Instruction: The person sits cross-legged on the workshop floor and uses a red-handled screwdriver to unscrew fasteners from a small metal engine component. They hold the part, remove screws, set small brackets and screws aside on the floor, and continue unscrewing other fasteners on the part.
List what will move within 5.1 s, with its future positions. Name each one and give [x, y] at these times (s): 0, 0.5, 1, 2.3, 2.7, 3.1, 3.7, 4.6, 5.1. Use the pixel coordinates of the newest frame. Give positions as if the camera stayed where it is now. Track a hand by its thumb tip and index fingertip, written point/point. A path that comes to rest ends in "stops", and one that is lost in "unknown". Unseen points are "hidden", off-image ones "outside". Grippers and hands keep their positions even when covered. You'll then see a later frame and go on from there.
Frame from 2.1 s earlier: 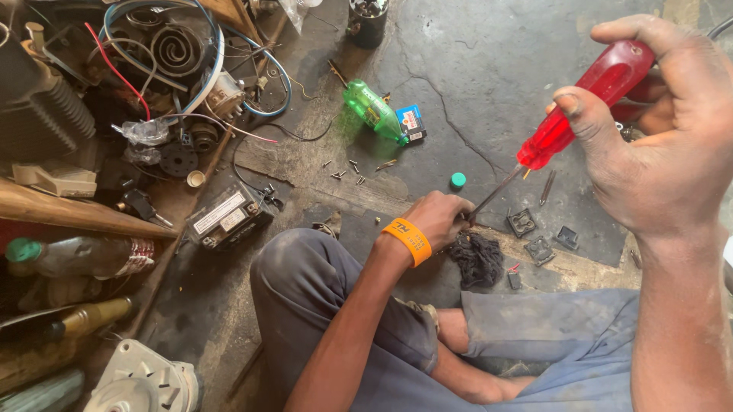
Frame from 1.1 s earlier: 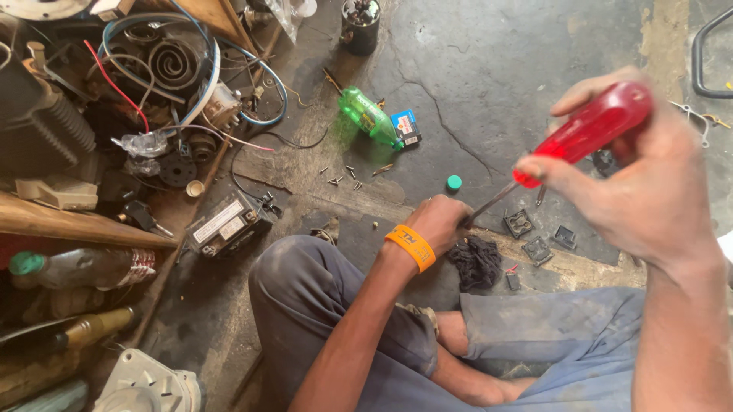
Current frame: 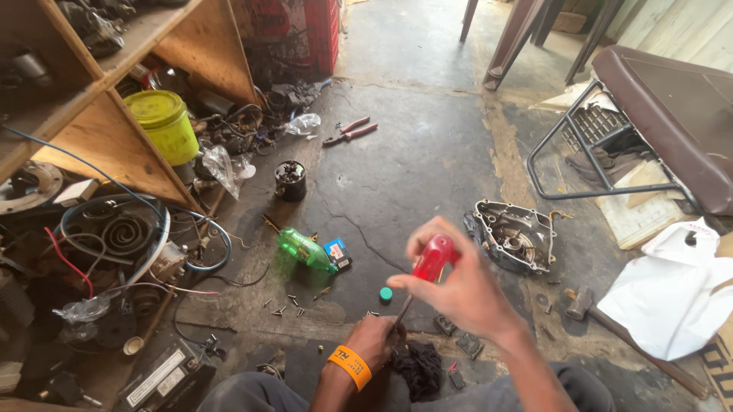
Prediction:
red-handled screwdriver: [423, 274] [428, 277] [429, 283] [406, 310] [404, 294] [428, 304] [434, 298] [427, 299] [419, 301]
left hand: [397, 334]/[401, 335] [396, 337]/[399, 338] [390, 342]/[400, 334] [388, 347]/[402, 347] [390, 345]/[399, 345] [400, 345]/[401, 344] [409, 345]/[408, 329] stops
right hand: [400, 288]/[413, 252] [399, 283]/[417, 264] [410, 294]/[428, 258] [424, 328]/[418, 275] [406, 313]/[422, 254] [406, 305]/[435, 263] [416, 293]/[444, 254] [439, 298]/[441, 246] [423, 300]/[427, 251]

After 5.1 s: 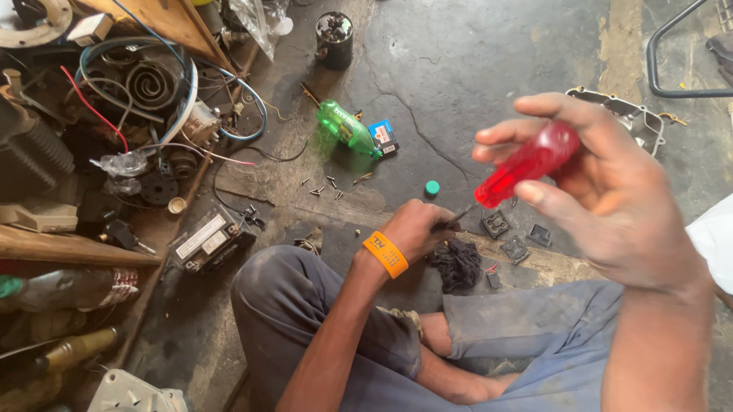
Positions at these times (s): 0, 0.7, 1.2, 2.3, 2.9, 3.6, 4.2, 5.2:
red-handled screwdriver: [498, 187] [476, 203] [487, 211] [510, 185] [517, 183] [506, 191] [489, 199] [488, 183]
small dark metal engine component: [442, 230] [440, 236] [424, 241] [429, 242] [429, 244] [434, 242] hidden hidden
left hand: [452, 236]/[455, 226] [439, 239]/[453, 236] [408, 235]/[408, 235] [413, 238]/[413, 236] [414, 235]/[415, 234] [418, 235]/[419, 232] [415, 233]/[415, 233] [408, 233]/[407, 233]
right hand: [505, 185]/[526, 120] [507, 205]/[516, 150] [511, 214]/[534, 211] [570, 119]/[566, 117] [539, 127]/[545, 108] [569, 113]/[538, 100] [549, 161]/[526, 174] [589, 101]/[552, 148]

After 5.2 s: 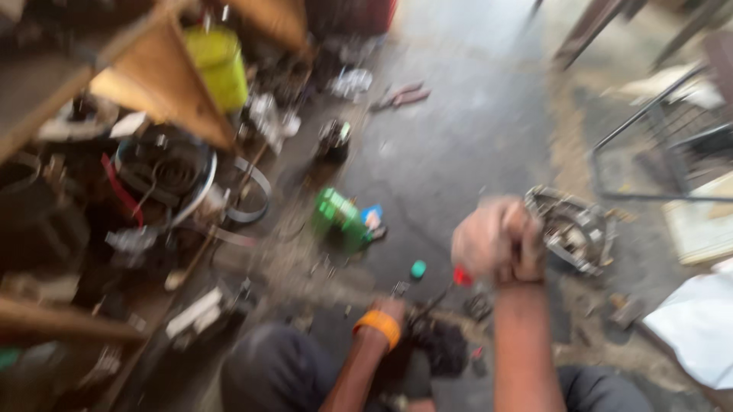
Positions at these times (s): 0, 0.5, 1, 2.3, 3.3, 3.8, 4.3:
red-handled screwdriver: [464, 275] [445, 277] [481, 263] [463, 276] [489, 261] [583, 258] [560, 252]
left hand: [394, 315]/[394, 315] [398, 323]/[398, 321] [397, 326]/[398, 324] [394, 328]/[396, 325] [407, 320]/[407, 317] [439, 315]/[438, 310] [434, 316]/[432, 308]
right hand: [534, 214]/[513, 246] [490, 236]/[468, 234] [533, 205]/[513, 220] [512, 240]/[492, 230] [553, 188]/[527, 203] [638, 258]/[629, 271] [548, 195]/[542, 205]

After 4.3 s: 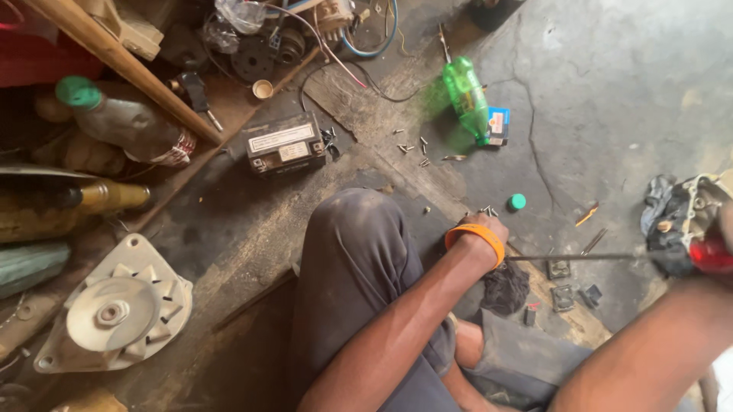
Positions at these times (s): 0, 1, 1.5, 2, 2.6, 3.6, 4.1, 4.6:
red-handled screwdriver: [703, 255] [674, 234] [684, 253] [695, 275] [668, 237] [681, 233] [700, 254] [680, 252]
left hand: [488, 245]/[488, 237] [478, 243]/[478, 238] [478, 241]/[477, 236] [475, 245]/[474, 241] [474, 237]/[472, 235] [470, 243]/[469, 239] [471, 236]/[471, 231] [479, 247]/[477, 243]

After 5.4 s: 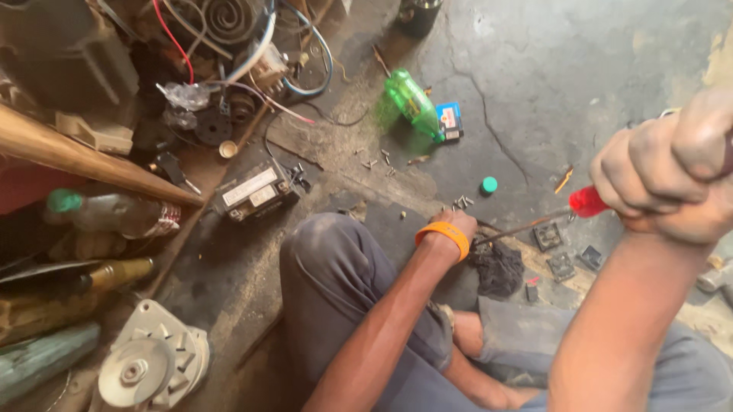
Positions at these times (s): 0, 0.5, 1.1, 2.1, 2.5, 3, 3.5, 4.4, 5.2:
red-handled screwdriver: [588, 203] [611, 211] [645, 203] [619, 183] [593, 156] [602, 180] [590, 152] [624, 191] [636, 234]
left hand: [459, 233]/[459, 230] [453, 233]/[455, 229] [470, 240]/[497, 224] [470, 246]/[488, 226] [461, 251]/[474, 232] [470, 258]/[480, 235] [480, 258]/[482, 242] [469, 259]/[483, 240] [477, 261]/[481, 242]
right hand: outside/[708, 177] outside/[702, 188] outside outside/[714, 150] [725, 65]/[672, 124] outside/[711, 165] [674, 81]/[630, 119] [716, 110]/[707, 148] [697, 216]/[690, 246]

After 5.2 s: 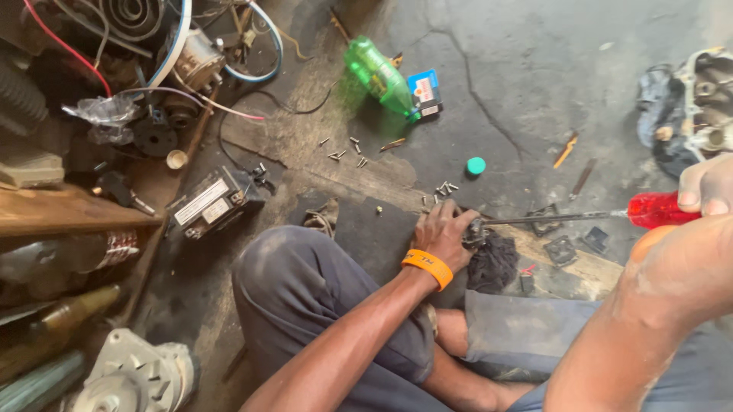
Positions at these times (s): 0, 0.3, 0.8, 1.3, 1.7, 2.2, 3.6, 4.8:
red-handled screwdriver: [648, 211] [727, 230] [698, 220] [682, 203] [635, 170] [586, 194] [676, 183] [635, 200]
small dark metal engine component: [472, 232] [477, 219] [484, 219] [488, 220] [484, 225] [488, 240] [487, 217] [484, 233]
left hand: [472, 239]/[476, 217] [480, 235]/[480, 199] [480, 236]/[495, 208] [480, 231]/[494, 209] [491, 242]/[492, 215] [495, 254]/[496, 232] [481, 218]/[494, 212] [480, 260]/[478, 210]
right hand: [726, 188]/[714, 224] outside outside outside outside [706, 105]/[667, 175] outside outside

